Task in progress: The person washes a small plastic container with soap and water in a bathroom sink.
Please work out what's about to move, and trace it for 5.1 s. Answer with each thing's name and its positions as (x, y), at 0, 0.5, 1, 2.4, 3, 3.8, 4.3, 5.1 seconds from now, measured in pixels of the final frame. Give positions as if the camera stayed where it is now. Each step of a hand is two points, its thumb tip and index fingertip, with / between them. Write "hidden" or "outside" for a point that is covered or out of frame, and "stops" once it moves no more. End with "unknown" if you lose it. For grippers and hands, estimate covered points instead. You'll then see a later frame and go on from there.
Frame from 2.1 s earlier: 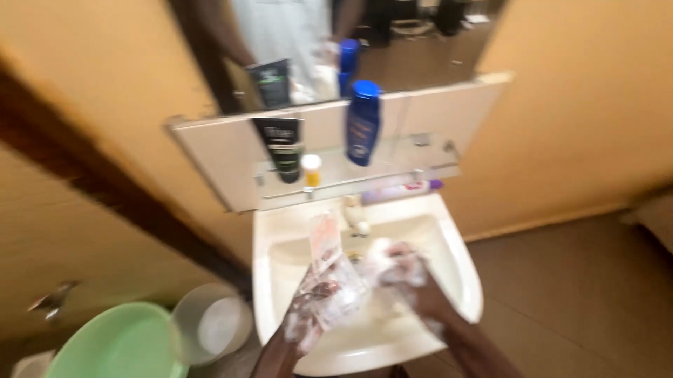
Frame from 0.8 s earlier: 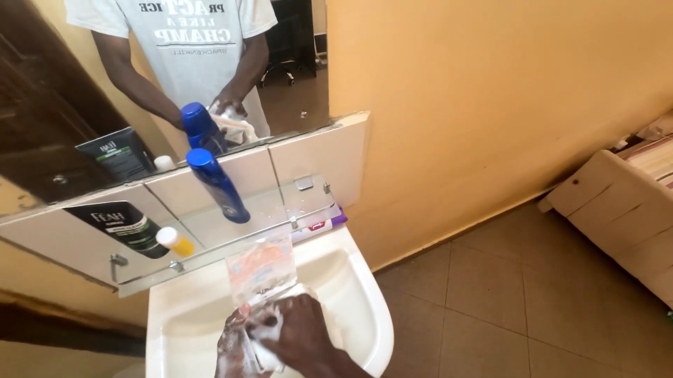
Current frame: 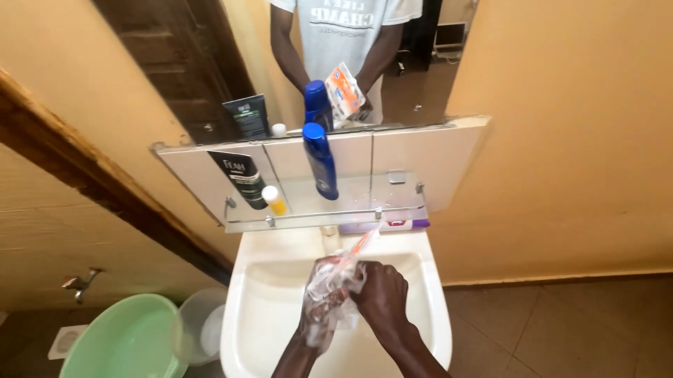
clear plastic container with hinged lid: (339, 273) (322, 284) (302, 295) (302, 292) (304, 274) (312, 268) (317, 270) (310, 272)
soapy white cloth: (348, 305) (326, 307) (315, 320) hidden (291, 325) (300, 317) (327, 310) (329, 343)
left hand: (344, 300)/(340, 268) (315, 290)/(329, 252) (266, 300)/(317, 263) (300, 301)/(314, 278) (283, 277)/(313, 268) (289, 283)/(323, 281) (304, 297)/(314, 271) (292, 293)/(305, 286)
right hand: (345, 288)/(362, 284) (335, 315)/(337, 307) (322, 322)/(319, 297) (317, 306)/(323, 297) (304, 337)/(296, 319) (312, 326)/(312, 321) (333, 305)/(339, 306) (329, 288)/(331, 288)

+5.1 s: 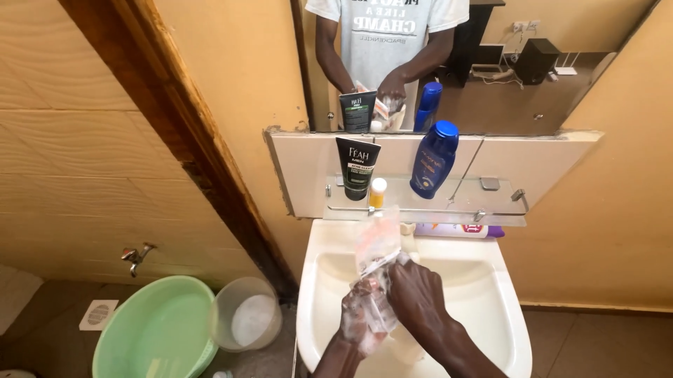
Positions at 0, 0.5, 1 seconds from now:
clear plastic container with hinged lid: (376, 268) (342, 268) (350, 260)
soapy white cloth: (397, 341) (358, 318) (355, 321)
left hand: (359, 288)/(369, 282) (319, 286)/(335, 281) (329, 271)/(353, 269)
right hand: (396, 286)/(398, 286) (365, 334)/(354, 306) (347, 331)/(346, 315)

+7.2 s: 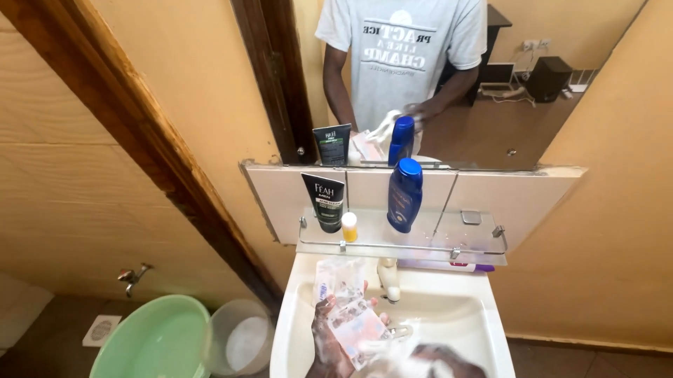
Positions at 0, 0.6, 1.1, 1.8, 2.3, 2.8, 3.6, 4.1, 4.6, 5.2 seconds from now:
clear plastic container with hinged lid: (348, 305) (380, 296) (373, 291) (342, 279) (351, 281) (356, 295) hidden hidden hidden (376, 297)
soapy white cloth: hidden (416, 329) (393, 303) (384, 310) (379, 296) (411, 316) hidden hidden (397, 368) (390, 351)
left hand: (329, 299)/(358, 286) (362, 317)/(392, 284) (348, 295)/(386, 274) (314, 270)/(360, 257) (327, 276)/(372, 272) (341, 293)/(363, 291) unknown

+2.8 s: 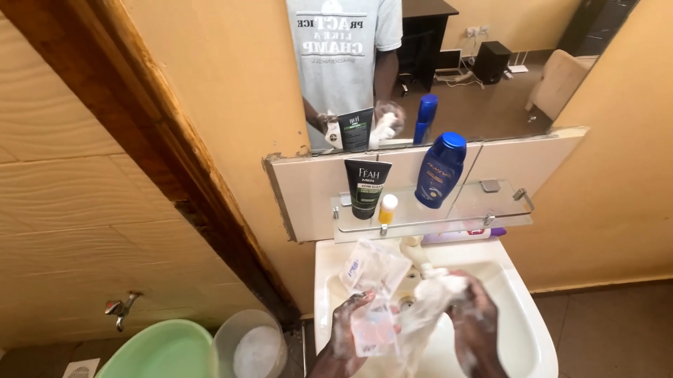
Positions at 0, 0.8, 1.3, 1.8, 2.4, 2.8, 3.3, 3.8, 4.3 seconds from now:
clear plastic container with hinged lid: (374, 294) hidden hidden hidden (391, 292) (392, 286) (353, 285) (383, 291) (361, 272)
soapy white cloth: (429, 305) hidden hidden (433, 358) (426, 342) (403, 340) (416, 298) (388, 346) (369, 300)
right hand: (453, 291)/(450, 275) (448, 292)/(435, 280) (427, 312)/(405, 302) (432, 332)/(421, 314) (426, 322)/(419, 298) (405, 357)/(391, 329) (437, 299)/(434, 290) (403, 326)/(399, 315) (368, 326)/(350, 302)

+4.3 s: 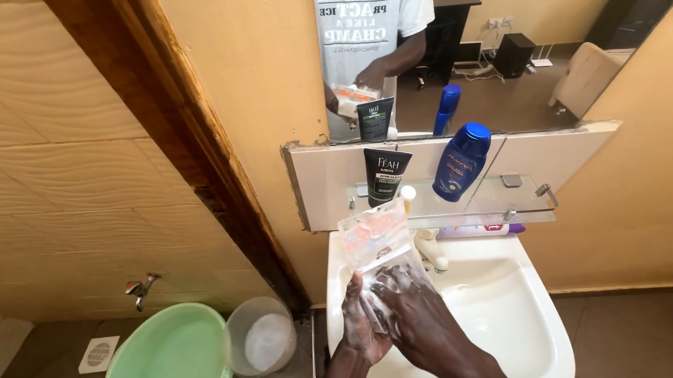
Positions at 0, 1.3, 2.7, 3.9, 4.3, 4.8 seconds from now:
clear plastic container with hinged lid: (383, 257) (402, 262) (453, 256) (393, 275) (383, 300) (412, 350)
soapy white cloth: (391, 286) (417, 333) (459, 336) (421, 294) (454, 290) (459, 359)
left hand: (355, 274)/(398, 272) (420, 301)/(398, 255) (439, 278)/(447, 252) (397, 305)/(395, 284) (349, 292)/(387, 294) (378, 323)/(427, 353)
right hand: (390, 312)/(372, 287) (421, 300)/(422, 285) (487, 339)/(463, 334) (428, 284)/(422, 263) (450, 305)/(444, 294) (459, 358)/(449, 351)

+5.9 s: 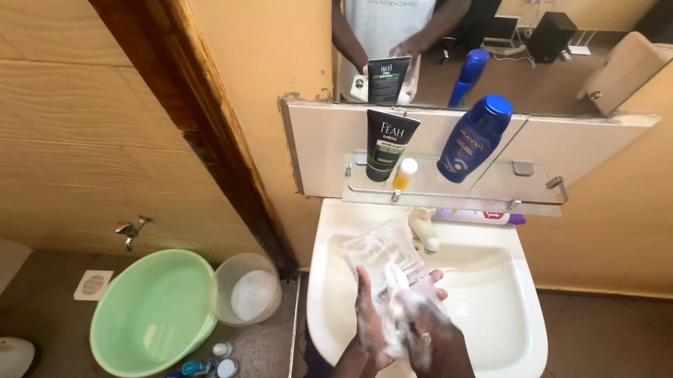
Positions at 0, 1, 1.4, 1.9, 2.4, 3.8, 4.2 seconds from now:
clear plastic container with hinged lid: (391, 268) (419, 249) (409, 248) (411, 254) (401, 254) (370, 251) (381, 256)
soapy white cloth: (397, 310) (435, 271) (406, 294) (424, 316) (427, 300) (416, 280) (427, 287)
left hand: (361, 267)/(433, 271) (390, 246)/(445, 235) (379, 249)/(431, 231) (385, 249)/(437, 241) (388, 254)/(432, 241) (342, 247)/(404, 237) (385, 259)/(415, 249)
right hand: (410, 332)/(406, 302) (436, 285)/(438, 273) (443, 277)/(443, 261) (452, 303)/(435, 294) (443, 303)/(433, 292) (419, 299)/(403, 280) (441, 278)/(439, 261)

